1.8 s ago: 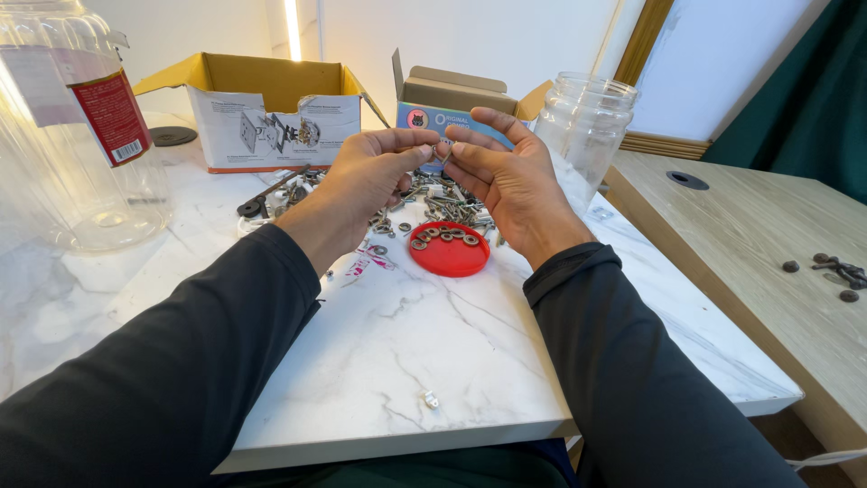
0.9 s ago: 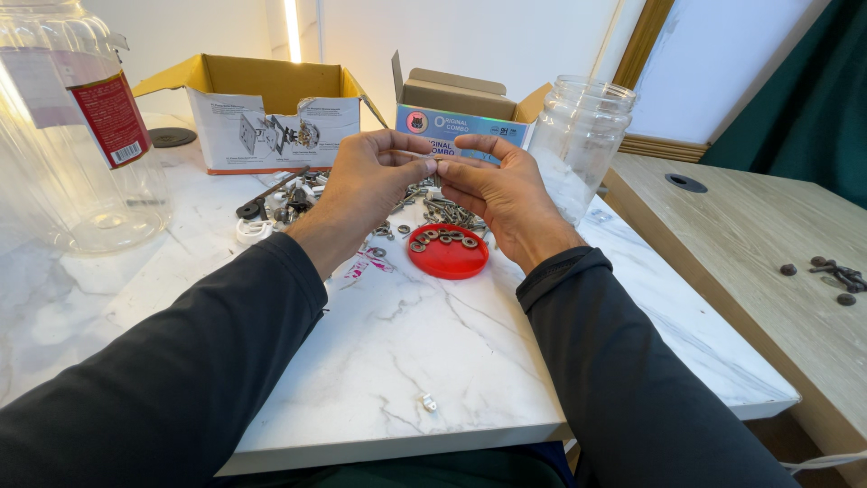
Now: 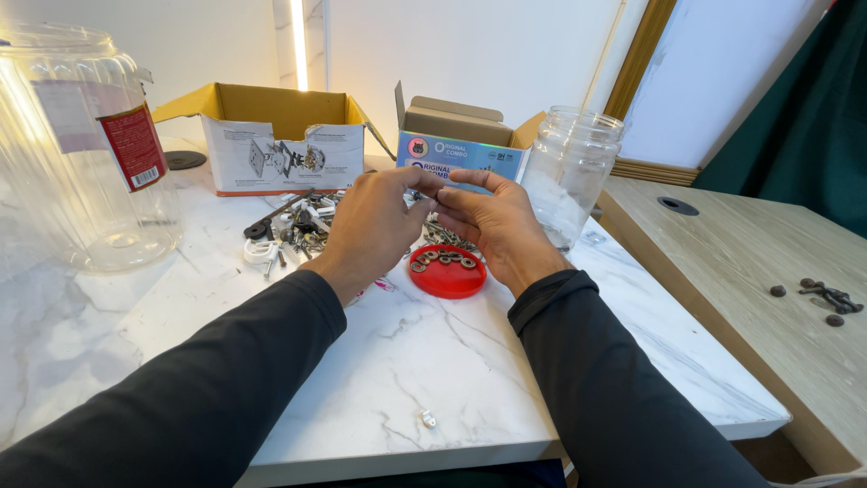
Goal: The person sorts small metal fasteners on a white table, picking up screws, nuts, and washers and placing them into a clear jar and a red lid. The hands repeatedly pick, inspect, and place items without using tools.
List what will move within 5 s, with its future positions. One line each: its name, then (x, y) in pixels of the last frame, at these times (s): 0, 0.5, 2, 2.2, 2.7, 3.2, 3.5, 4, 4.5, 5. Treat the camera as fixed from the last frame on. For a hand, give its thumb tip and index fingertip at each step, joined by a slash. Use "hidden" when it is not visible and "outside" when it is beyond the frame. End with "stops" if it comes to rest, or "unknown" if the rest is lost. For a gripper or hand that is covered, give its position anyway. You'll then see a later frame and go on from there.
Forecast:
small dark screw: (431, 199) (433, 187) (538, 109) (581, 90) (611, 103) (588, 116) (583, 116) (579, 116) hidden hidden
left hand: (431, 206)/(438, 191) (428, 195)/(425, 194) (442, 207)/(436, 209) (448, 213)/(442, 214) (453, 221)/(446, 221) (447, 227)/(441, 225) stops
right hand: (445, 192)/(453, 177) (442, 176)/(451, 166) (536, 114)/(539, 99) (588, 87)/(585, 68) (624, 110)/(610, 87) (601, 124)/(590, 100) (596, 120)/(585, 99) (593, 116)/(580, 101) (562, 134)/(565, 125) (531, 111)/(527, 104)

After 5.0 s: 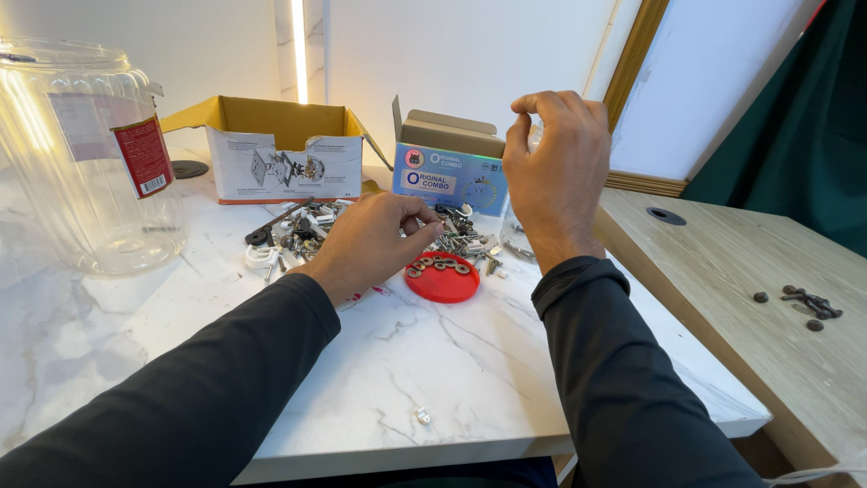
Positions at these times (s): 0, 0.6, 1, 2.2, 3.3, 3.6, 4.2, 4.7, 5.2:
white plastic cable clip: hidden hidden hidden (442, 186) (466, 155) (471, 152) (430, 173) (325, 125) (300, 129)
left hand: (438, 233)/(431, 231) (416, 236)/(423, 221) (417, 227)/(421, 220) (424, 190)/(433, 172) (434, 179)/(429, 142) (436, 184)/(435, 164) (431, 180)/(430, 164) (311, 124)/(318, 124) (302, 147)/(301, 133)
right hand: (522, 119)/(519, 113) (435, 221)/(424, 208) (438, 221)/(427, 205) (446, 191)/(442, 164) (476, 159)/(478, 155) (481, 154)/(482, 150) (437, 178)/(434, 175) (411, 177)/(408, 173) (421, 185)/(417, 180)

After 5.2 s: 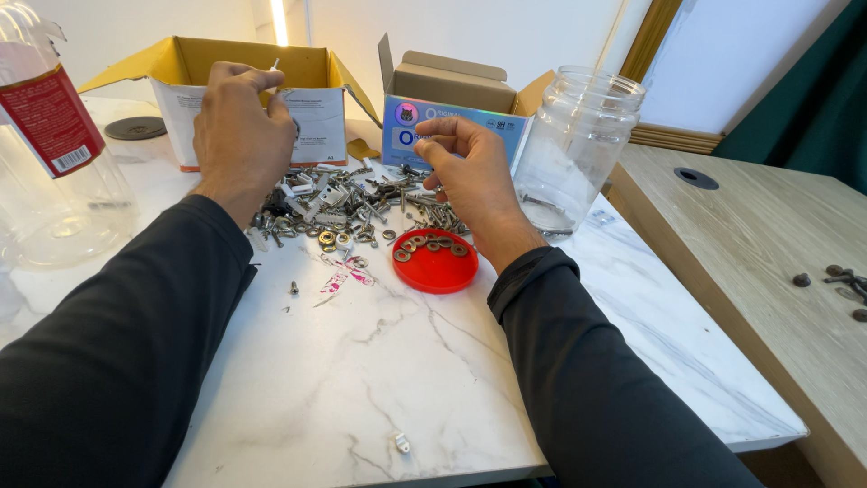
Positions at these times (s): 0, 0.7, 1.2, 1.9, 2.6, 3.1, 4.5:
small metal washer: hidden hidden hidden hidden (402, 177) (408, 180) (413, 246)
left hand: (277, 99)/(276, 81) (339, 123)/(339, 107) (406, 222)/(399, 194) (388, 237)/(390, 225) (402, 188)/(397, 182) (407, 188)/(403, 185) (409, 293)/(406, 231)
right hand: (418, 145)/(415, 138) (449, 148)/(447, 133) (445, 164)/(443, 156) (430, 183)/(432, 172) (408, 175)/(404, 165) (413, 177)/(412, 168) (417, 250)/(420, 237)

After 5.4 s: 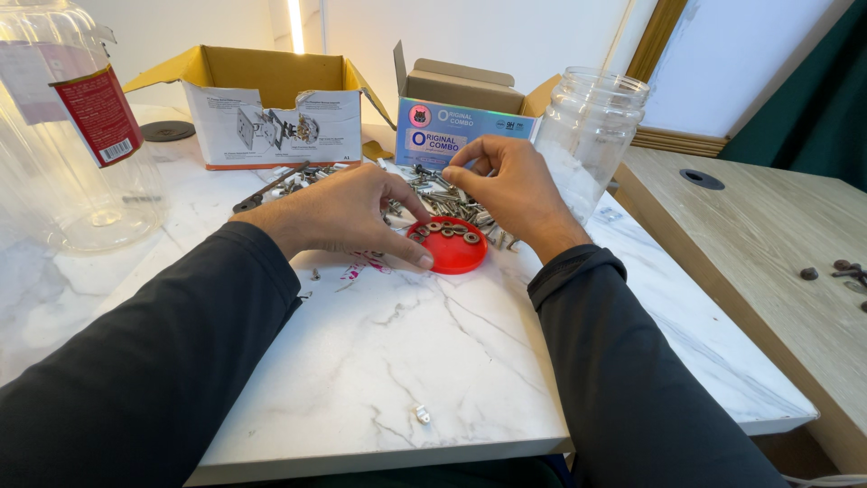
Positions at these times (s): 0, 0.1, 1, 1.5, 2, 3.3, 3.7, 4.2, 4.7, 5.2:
long dark bolt: hidden hidden hidden hidden (404, 153) (384, 146) (385, 148) (386, 152) (388, 149) (404, 131)
small dark metal nut: hidden hidden hidden hidden hidden hidden hidden hidden (399, 148) (405, 115)
left hand: (427, 266)/(420, 224) (429, 237)/(414, 207) (384, 174)/(379, 174) (389, 178)/(385, 173) (403, 174)/(407, 136) (377, 167)/(387, 135) (381, 170)/(389, 137) (381, 169)/(391, 139) (385, 168)/(397, 138) (397, 140)/(397, 109)
right hand: (447, 175)/(456, 173) (464, 152)/(462, 150) (433, 197)/(428, 189) (430, 146)/(433, 135) (403, 149)/(409, 147) (408, 183)/(400, 178) (412, 190)/(405, 179) (410, 194)/(401, 185) (404, 163)/(391, 145) (410, 127)/(410, 112)

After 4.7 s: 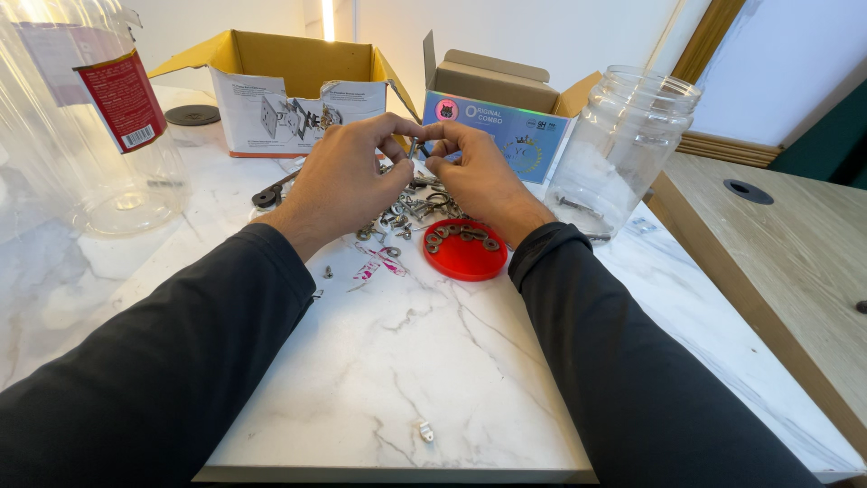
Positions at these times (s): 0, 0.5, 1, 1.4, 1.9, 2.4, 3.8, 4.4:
long dark bolt: (412, 148) (430, 129) (514, 115) (523, 122) (545, 89) outside hidden (706, 55)
small dark metal nut: (423, 145) (432, 112) (525, 96) (530, 100) (549, 73) outside hidden (723, 38)
left hand: (407, 167)/(421, 135) (421, 138)/(423, 105) (511, 110)/(520, 93) (512, 126)/(521, 94) (514, 121)/(510, 75) (517, 163)/(519, 157) (511, 196)/(520, 188) (512, 197)/(516, 188)
right hand: (426, 162)/(415, 141) (437, 126)/(437, 109) (516, 106)/(531, 86) (521, 110)/(540, 83) (555, 70)/(550, 67) (692, 20)/(679, 8) (672, 87)/(653, 73) (706, 51)/(713, 35)

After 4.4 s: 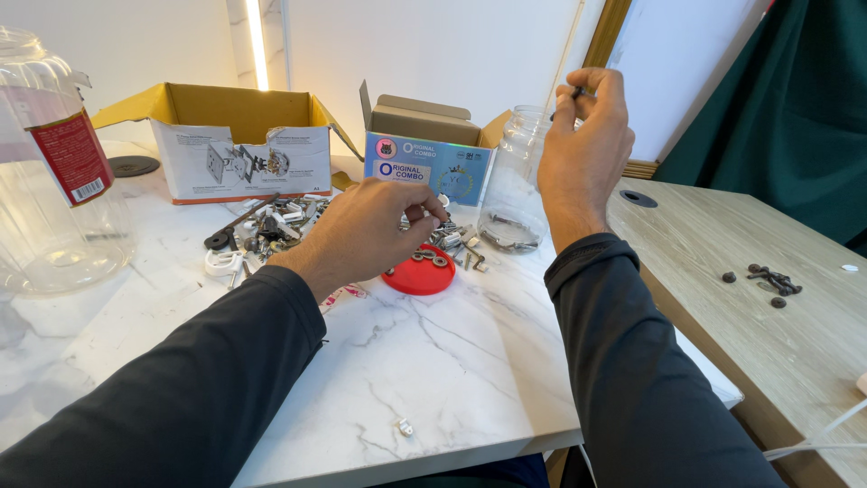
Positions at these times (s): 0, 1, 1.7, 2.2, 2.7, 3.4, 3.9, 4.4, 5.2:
left hand: (431, 226)/(435, 218) (379, 208)/(381, 202) (326, 181)/(329, 177) (328, 185)/(333, 185) (346, 194)/(346, 190) (334, 200)/(330, 189) (352, 226)/(358, 211) (359, 239)/(368, 231) (361, 236)/(364, 229)
right hand: (567, 100)/(570, 89) (396, 105)/(391, 96) (207, 350)/(146, 342) (109, 271)/(67, 237) (66, 314)/(30, 270) (161, 307)/(121, 277) (398, 198)/(392, 186) (380, 224)/(378, 217) (377, 226)/(374, 221)

